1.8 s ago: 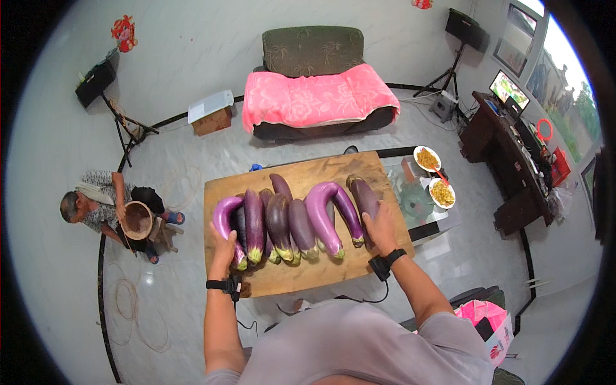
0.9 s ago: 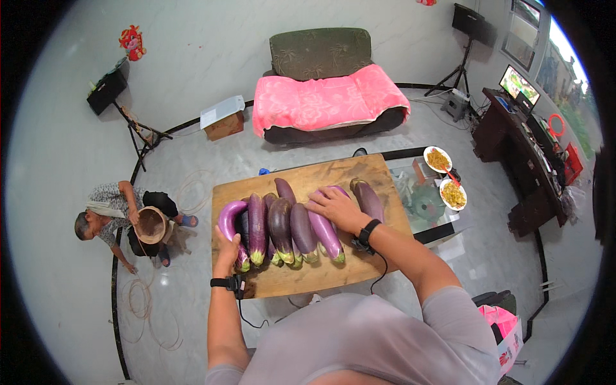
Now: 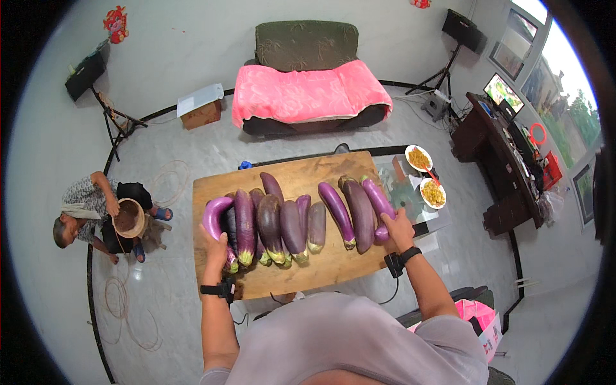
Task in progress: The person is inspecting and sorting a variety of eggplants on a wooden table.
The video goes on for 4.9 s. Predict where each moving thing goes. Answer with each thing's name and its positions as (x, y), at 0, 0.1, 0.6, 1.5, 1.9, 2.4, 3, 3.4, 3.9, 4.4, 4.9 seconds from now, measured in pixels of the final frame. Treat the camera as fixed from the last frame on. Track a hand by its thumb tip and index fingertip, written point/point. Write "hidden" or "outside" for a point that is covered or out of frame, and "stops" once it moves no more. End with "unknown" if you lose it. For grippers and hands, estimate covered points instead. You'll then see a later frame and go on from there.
slender glossy purple eggplant: (338, 212) (338, 212) (338, 212) (365, 181) (376, 204) stops
short greyish purple eggplant: (317, 225) (317, 225) (317, 225) (317, 225) (317, 225) (317, 225) (318, 226) (325, 228) (335, 206) stops
right hand: (383, 216)/(397, 214) (384, 214)/(396, 211) (395, 201)/(398, 200) (357, 193)/(367, 173) (384, 207)/(378, 198) (389, 196)/(386, 193) (329, 230)/(319, 220) (325, 238)/(322, 217) (328, 208)/(335, 192) (336, 208)/(335, 193) (308, 234)/(288, 227)

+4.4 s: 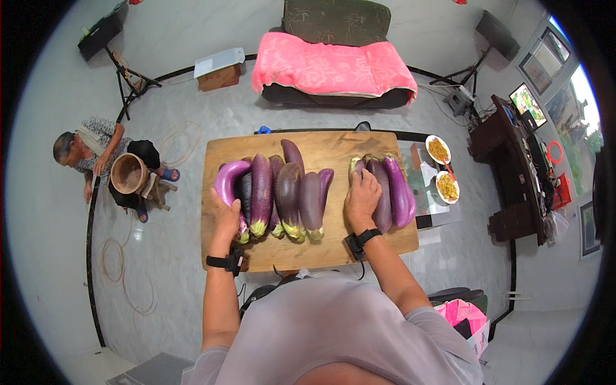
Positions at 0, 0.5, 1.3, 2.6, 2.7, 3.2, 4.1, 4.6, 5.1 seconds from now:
medium matte purple eggplant: (311, 204) (312, 204) (317, 202) (343, 188) stops
small bright purple eggplant: (324, 186) (324, 186) (324, 186) (321, 192) (320, 192) (320, 193) (374, 181) stops
thick dark brownish eggplant: (288, 197) (288, 197) (288, 197) (288, 197) (288, 197) (288, 197) (289, 196) (289, 197) (303, 200)
left hand: (238, 200)/(210, 186) (234, 197)/(212, 189) (237, 212)/(226, 191) (323, 221)/(322, 202) (322, 219)/(322, 196) (334, 207)/(309, 185) (299, 215)/(281, 185) (303, 213)/(279, 179) (307, 219)/(283, 193)
right hand: (355, 186)/(357, 171) (325, 209)/(306, 200) (316, 214)/(330, 184) (340, 207)/(349, 188) (342, 204)/(351, 187) (349, 212)/(356, 192) (367, 200)/(386, 188) (364, 205)/(377, 186) (341, 214)/(345, 187)

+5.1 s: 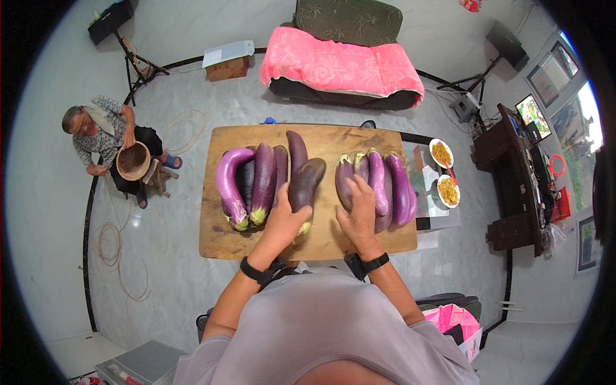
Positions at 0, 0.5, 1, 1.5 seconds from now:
thick dark brownish eggplant: (304, 191) (330, 200) (357, 181) (359, 181)
left hand: (307, 210)/(285, 183) (306, 213)/(312, 218) (309, 223)/(303, 206) (303, 219)/(308, 193)
right hand: (341, 208)/(347, 181) (330, 235)/(342, 206) (348, 206)/(371, 189) (354, 195)/(369, 178)

